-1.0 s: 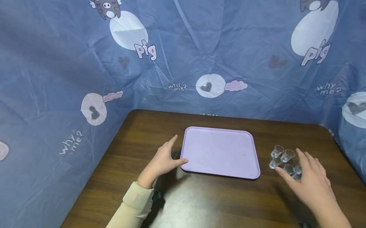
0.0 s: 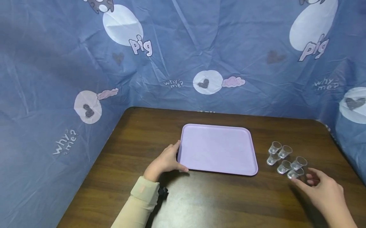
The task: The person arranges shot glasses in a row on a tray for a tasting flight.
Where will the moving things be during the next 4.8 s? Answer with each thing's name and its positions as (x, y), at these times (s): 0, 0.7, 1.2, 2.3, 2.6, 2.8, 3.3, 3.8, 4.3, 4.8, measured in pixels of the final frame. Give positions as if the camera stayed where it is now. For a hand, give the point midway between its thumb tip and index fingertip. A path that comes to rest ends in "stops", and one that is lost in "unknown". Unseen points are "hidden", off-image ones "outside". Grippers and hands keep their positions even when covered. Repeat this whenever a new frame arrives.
clear shot glass: (295, 174) (295, 173) (294, 174) (283, 165) (263, 159) (250, 155) (222, 147) (201, 144) (190, 142) (189, 141)
right hand: (292, 171) (289, 171) (288, 169) (273, 163) (256, 156) (243, 153) (217, 146) (197, 144) (187, 141) (186, 141)

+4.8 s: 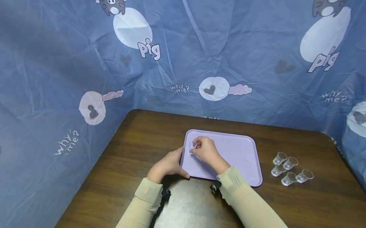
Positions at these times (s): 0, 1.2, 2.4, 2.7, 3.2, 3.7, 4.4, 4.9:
right hand: (190, 146) (197, 144) (245, 142) (260, 147) (278, 156) (282, 165) (284, 175) (283, 176)

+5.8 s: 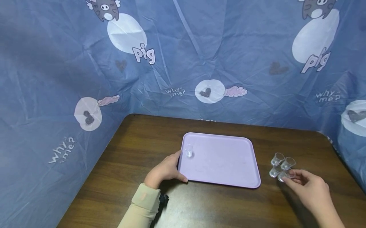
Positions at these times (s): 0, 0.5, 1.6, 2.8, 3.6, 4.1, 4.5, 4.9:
clear shot glass: (285, 175) (275, 170) (236, 159) (206, 154) (199, 151) stops
right hand: (278, 173) (268, 167) (230, 157) (203, 152) (196, 150) (197, 151) (199, 150) (208, 148)

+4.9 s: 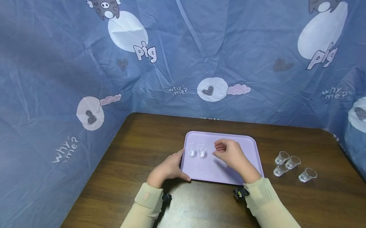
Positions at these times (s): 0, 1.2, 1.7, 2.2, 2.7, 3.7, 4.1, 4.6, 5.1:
clear shot glass: (280, 170) (280, 170) (280, 170) (280, 170) (280, 170) (280, 171) (280, 171) (278, 167) (268, 160)
right hand: (211, 147) (252, 147) (271, 151) (277, 157) (276, 163) (274, 166) (273, 167) (271, 164) (262, 158)

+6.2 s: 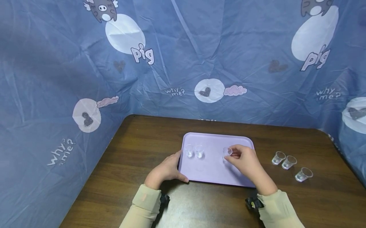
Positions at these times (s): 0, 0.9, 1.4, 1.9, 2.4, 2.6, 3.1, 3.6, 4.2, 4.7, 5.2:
clear shot glass: (227, 154) (211, 153) stops
right hand: (223, 152) (208, 151) (207, 152) (208, 151) (213, 151) (217, 150) (227, 149) (238, 149) (250, 149) (262, 150) (274, 152)

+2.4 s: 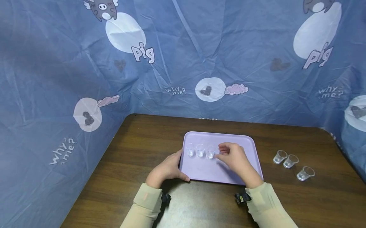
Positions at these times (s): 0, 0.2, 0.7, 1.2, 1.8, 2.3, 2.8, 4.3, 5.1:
right hand: (214, 150) (218, 149) (228, 148) (239, 148) (251, 148) (263, 149) (275, 151) (300, 160) (300, 169)

